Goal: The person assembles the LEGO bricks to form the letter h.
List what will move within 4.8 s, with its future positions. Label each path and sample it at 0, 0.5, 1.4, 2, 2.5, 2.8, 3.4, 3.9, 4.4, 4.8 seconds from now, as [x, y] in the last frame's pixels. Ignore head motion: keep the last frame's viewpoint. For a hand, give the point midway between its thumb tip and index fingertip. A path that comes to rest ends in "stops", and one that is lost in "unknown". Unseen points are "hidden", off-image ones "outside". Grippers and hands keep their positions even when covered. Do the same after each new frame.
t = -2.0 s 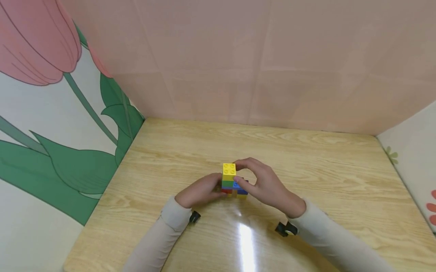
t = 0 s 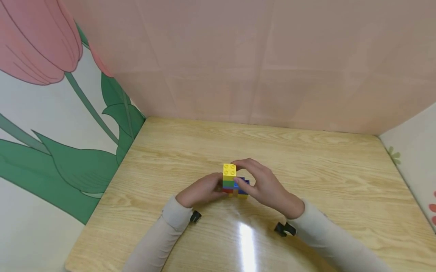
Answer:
left hand: [241, 186] [241, 186] [242, 186] [241, 186] [241, 187] [241, 186] [241, 188] [242, 187] [242, 188] [227, 184]
right hand: [241, 173] [241, 173] [241, 174] [242, 174] [240, 173] [240, 173] [239, 173] [240, 173] [248, 168] [266, 168]

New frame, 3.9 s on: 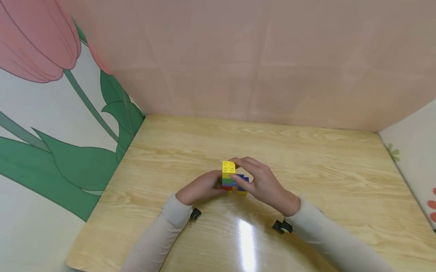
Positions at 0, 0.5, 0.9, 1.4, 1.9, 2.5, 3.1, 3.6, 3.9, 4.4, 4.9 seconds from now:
multicolored LEGO letter h: [232, 179] [231, 179] [232, 180] [232, 180] [232, 180] [230, 180] [236, 168] [241, 165] stops
left hand: [240, 183] [240, 185] [226, 181] [224, 185] [229, 184] [229, 182] [235, 172] [241, 169] [244, 169] [245, 172] [247, 175]
right hand: [238, 170] [246, 165] [264, 165] [260, 183] [260, 188] [257, 188] [260, 178] [265, 175] [267, 174] [266, 177] [266, 178]

